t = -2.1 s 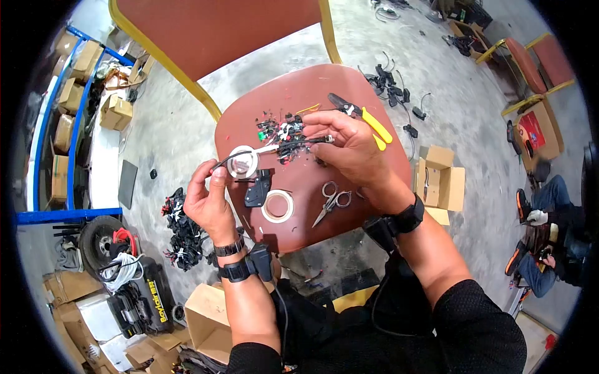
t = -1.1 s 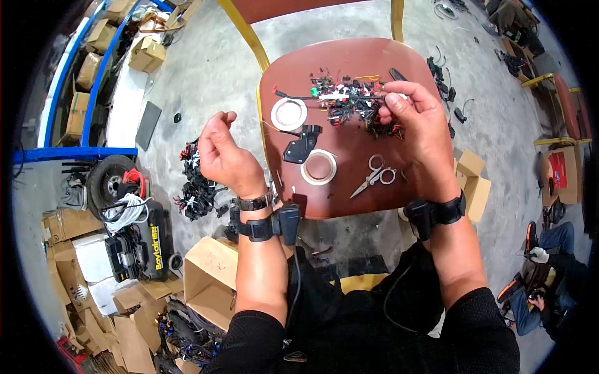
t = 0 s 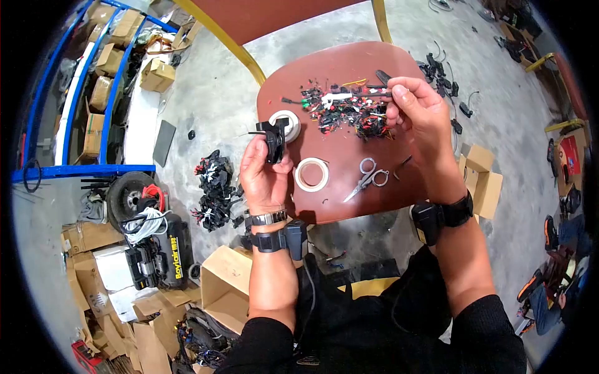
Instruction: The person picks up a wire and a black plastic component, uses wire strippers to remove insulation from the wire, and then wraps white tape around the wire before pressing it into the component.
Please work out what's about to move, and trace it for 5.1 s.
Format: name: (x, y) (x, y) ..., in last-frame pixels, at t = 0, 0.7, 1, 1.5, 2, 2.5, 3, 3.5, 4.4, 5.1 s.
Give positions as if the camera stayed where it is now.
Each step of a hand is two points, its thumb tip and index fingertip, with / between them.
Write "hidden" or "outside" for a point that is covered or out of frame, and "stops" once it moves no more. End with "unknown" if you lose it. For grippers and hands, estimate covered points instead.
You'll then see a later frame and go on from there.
black cable with white tape and white connector: (340, 96) (312, 125) (313, 123) (315, 117) (318, 116) (323, 112) (324, 114) (326, 112) (328, 110) (325, 115)
black plastic switch housing with short wire stub: (273, 140) (252, 137) (251, 132) (255, 124) (249, 125) (250, 120) (246, 120) (248, 120) (267, 125) (267, 116)
left hand: (258, 145)/(266, 134) (235, 137)/(246, 133) (233, 135)/(250, 131) (260, 139)/(255, 120) (237, 135)/(260, 119) (237, 141)/(261, 120) (243, 145)/(261, 122) (252, 144)/(261, 118) (280, 136)/(254, 122) (261, 137)/(254, 123)
right hand: (397, 88)/(389, 84) (368, 103)/(360, 99) (370, 102)/(363, 97) (373, 102)/(365, 96) (376, 100)/(368, 94) (383, 96)/(374, 92) stops

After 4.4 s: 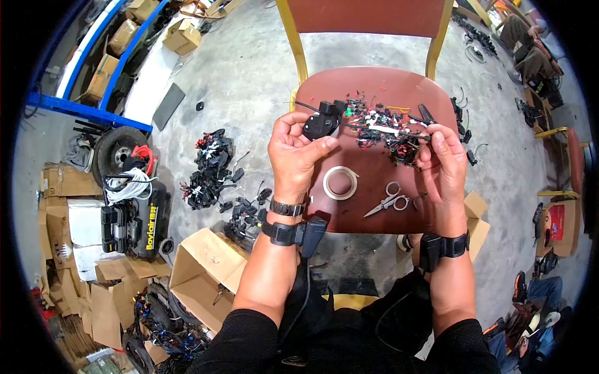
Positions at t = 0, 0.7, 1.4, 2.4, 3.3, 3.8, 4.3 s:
black cable with white tape and white connector: (384, 129) (380, 133) (378, 141) (400, 186) (404, 206) stops
black plastic switch housing with short wire stub: (323, 122) (324, 114) (309, 116) (299, 119) (362, 136) (370, 143) (369, 146)
left hand: (333, 138)/(309, 116) (312, 132)/(307, 116) (280, 118)/(306, 121) (270, 118)/(306, 118) (350, 152)/(351, 136) (356, 159)/(355, 139) (359, 153)/(358, 142)
right hand: (439, 135)/(430, 128) (437, 135)/(429, 127) (434, 136)/(427, 127) (434, 137)/(422, 132) (392, 155)/(378, 139) (393, 152)/(378, 138) (382, 155)/(373, 142)

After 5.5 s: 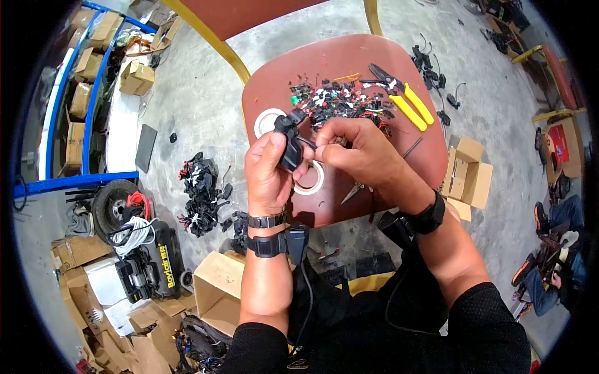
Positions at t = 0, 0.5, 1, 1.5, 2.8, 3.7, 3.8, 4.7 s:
black plastic switch housing with short wire stub: (290, 140) (300, 139) (301, 142) (305, 142) (300, 144) (288, 135) (292, 133) (303, 140)
left hand: (270, 130)/(297, 134) (280, 127)/(307, 130) (281, 129)/(307, 139) (287, 129)/(307, 146) (279, 138)/(298, 127) (295, 146)/(277, 122) (297, 148)/(280, 124) (310, 152)/(295, 134)
right hand: (321, 152)/(322, 154) (321, 146)/(324, 149) (319, 146)/(320, 153) (323, 143)/(328, 151) (318, 146)/(321, 152) (328, 134)/(318, 117) (326, 132)/(318, 118) (332, 137)/(319, 128)

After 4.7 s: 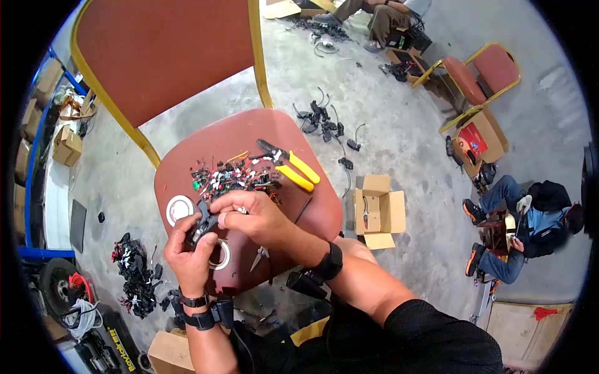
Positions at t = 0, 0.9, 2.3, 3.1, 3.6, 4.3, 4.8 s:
black cable with white tape and white connector: (267, 254) (259, 256) (223, 231) (256, 238) (252, 236) (220, 240) (213, 241)
black plastic switch housing with short wire stub: (203, 224) (200, 230) stops
left hand: (211, 233)/(197, 219) (211, 235)/(209, 226) (191, 242)/(201, 218) (210, 242)/(195, 228) (204, 239)/(192, 228) (220, 230)/(223, 226) (205, 228)/(216, 225)
right hand: (224, 219)/(214, 212) (217, 225)/(211, 223) (234, 188)/(224, 175) (238, 190)/(233, 178) (239, 187)/(235, 174) (232, 209)/(219, 183) (225, 213)/(215, 198)

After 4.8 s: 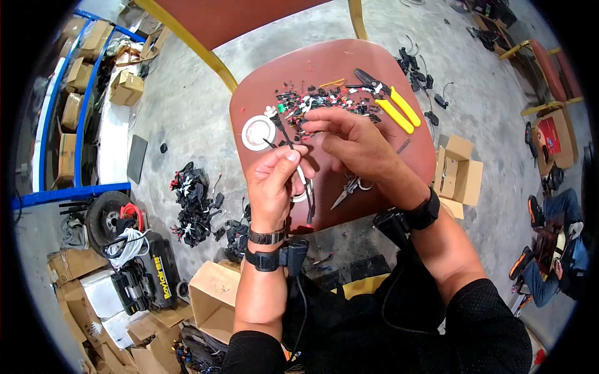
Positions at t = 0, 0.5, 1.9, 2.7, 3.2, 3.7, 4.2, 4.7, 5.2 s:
black cable with white tape and white connector: (299, 168) (326, 169) (321, 168) (324, 171) (326, 159) (321, 148) (317, 150) (316, 151) (320, 146)
left hand: (292, 153)/(305, 151) (328, 172)/(330, 167) (326, 176)/(324, 173) (330, 177)/(324, 176) (328, 171)/(326, 169) (318, 165)/(319, 165) (312, 162)/(315, 162) (313, 162)/(316, 168) (317, 161)/(319, 160)
right hand: (320, 138)/(309, 120) (329, 124)/(327, 119) (338, 117)/(322, 110) (329, 127)/(323, 114) (334, 120)/(331, 99) (324, 129)/(330, 144) (321, 132)/(326, 147) (316, 139)/(324, 147) (324, 130)/(325, 136)

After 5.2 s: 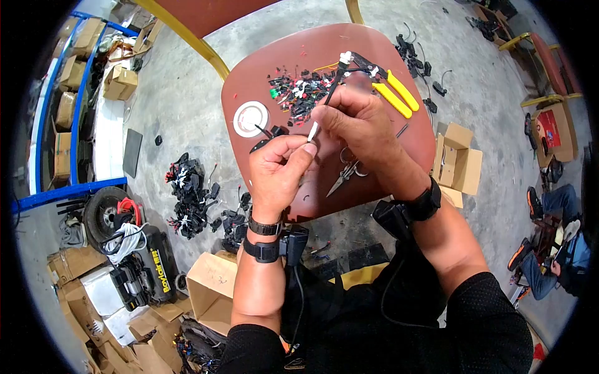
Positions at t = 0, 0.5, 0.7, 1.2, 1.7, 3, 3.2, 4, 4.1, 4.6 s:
black cable with white tape and white connector: (314, 130) (314, 129) (314, 127) (317, 124) (316, 121) (311, 134) (308, 135) (306, 134) (308, 135) (309, 144)
left hand: (310, 146)/(312, 145) (305, 148)/(310, 145) (301, 150)/(310, 150) (300, 150)/(314, 149) (302, 151)/(311, 150) (305, 154)/(312, 155) (303, 150)/(310, 154) (304, 146)/(308, 145) (305, 147)/(306, 146) (308, 151)/(310, 160)
right hand: (317, 113)/(319, 120) (313, 118)/(314, 126) (317, 110)/(313, 119) (320, 106)/(321, 119) (312, 113)/(320, 131) (309, 120)/(318, 141) (307, 126)/(316, 144) (311, 115)/(318, 134) (313, 115)/(319, 134) (310, 122)/(313, 131)

